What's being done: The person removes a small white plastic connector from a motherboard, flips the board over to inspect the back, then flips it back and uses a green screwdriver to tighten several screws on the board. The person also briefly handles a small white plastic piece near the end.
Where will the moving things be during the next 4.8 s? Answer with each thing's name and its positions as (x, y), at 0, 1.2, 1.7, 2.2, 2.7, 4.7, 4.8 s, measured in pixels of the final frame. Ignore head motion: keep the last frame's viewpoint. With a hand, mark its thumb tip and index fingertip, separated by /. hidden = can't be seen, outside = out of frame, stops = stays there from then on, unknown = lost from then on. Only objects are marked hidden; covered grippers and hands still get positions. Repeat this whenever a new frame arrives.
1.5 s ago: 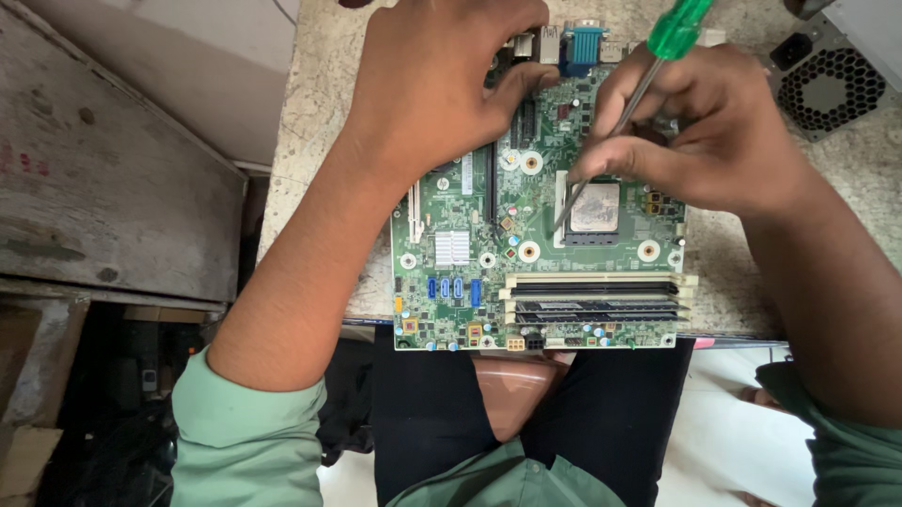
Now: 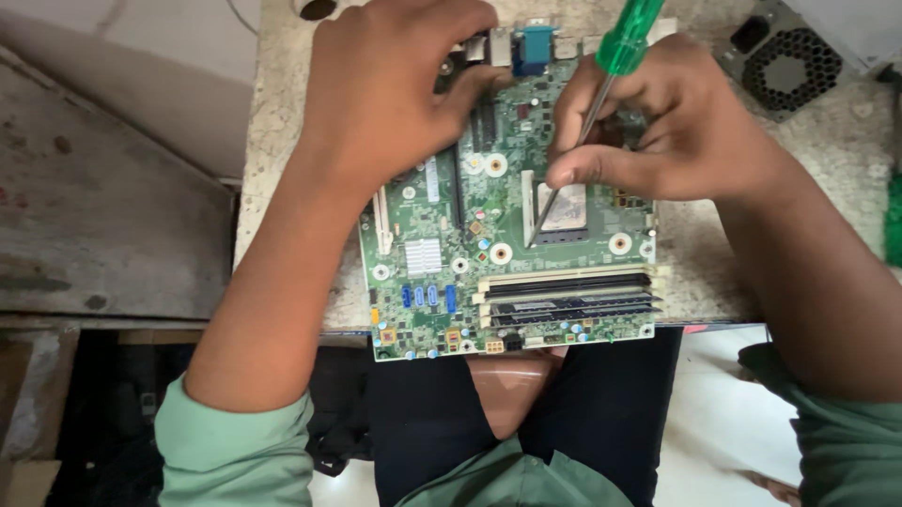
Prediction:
green-handled screwdriver: (607, 82) (587, 106) (606, 102) (604, 107) (614, 109) outside outside
left hand: (490, 77)/(479, 34) (490, 82)/(484, 28) (491, 82)/(482, 29) (494, 83)/(479, 34) (494, 83)/(479, 31) (516, 72)/(502, 8) (515, 65)/(504, 0)
right hand: (560, 174)/(571, 151) (558, 198)/(568, 168) (580, 158)/(601, 157) (577, 159)/(584, 161) (588, 159)/(588, 162) outside outside

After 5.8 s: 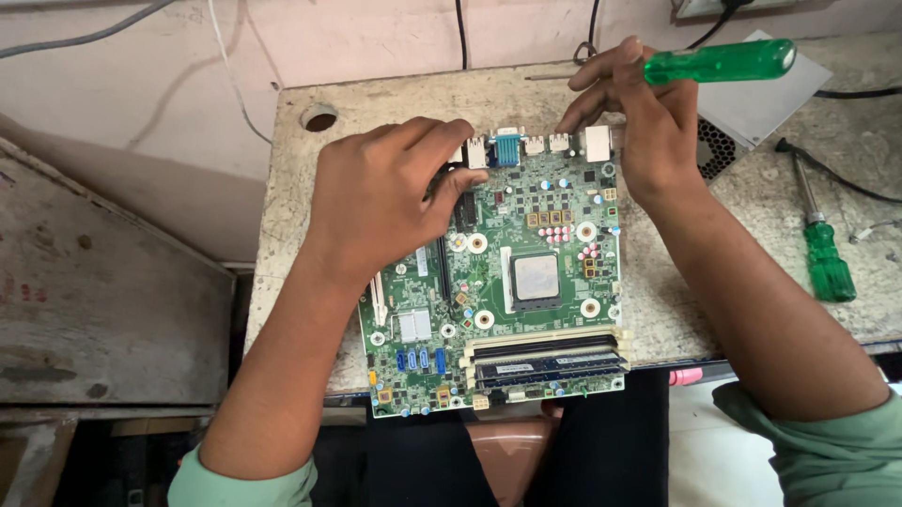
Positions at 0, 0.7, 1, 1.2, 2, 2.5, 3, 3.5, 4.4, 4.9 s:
green-handled screwdriver: (655, 69) (626, 83) (594, 131) (586, 146) (584, 154) stops
CPU cooler with black fan: hidden hidden hidden hidden outside outside outside (686, 252) (683, 228) (683, 228)
left hand: (477, 172)/(464, 133) (473, 181)/(457, 159) (471, 188)/(453, 169) (473, 192)/(451, 177) (461, 191)/(451, 167) (445, 179)/(435, 154) (448, 177)/(438, 156) (450, 189)/(443, 169) (457, 197)/(455, 169) (456, 200)/(453, 170)
right hand: (631, 46)/(584, 85) (595, 96)/(642, 126) (570, 148)/(593, 140) (573, 160)/(587, 152) (536, 178)/(552, 142) outside outside (693, 292)/(686, 193) (628, 311)/(603, 287) (646, 287)/(612, 255)

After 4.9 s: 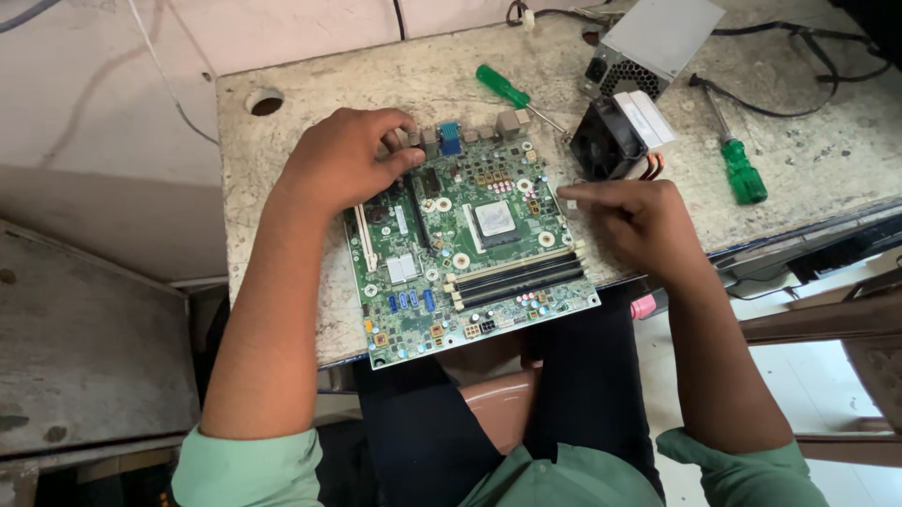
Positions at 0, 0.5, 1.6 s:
right hand: (598, 214)/(566, 191) (583, 220)/(565, 203) (586, 230)/(564, 218)

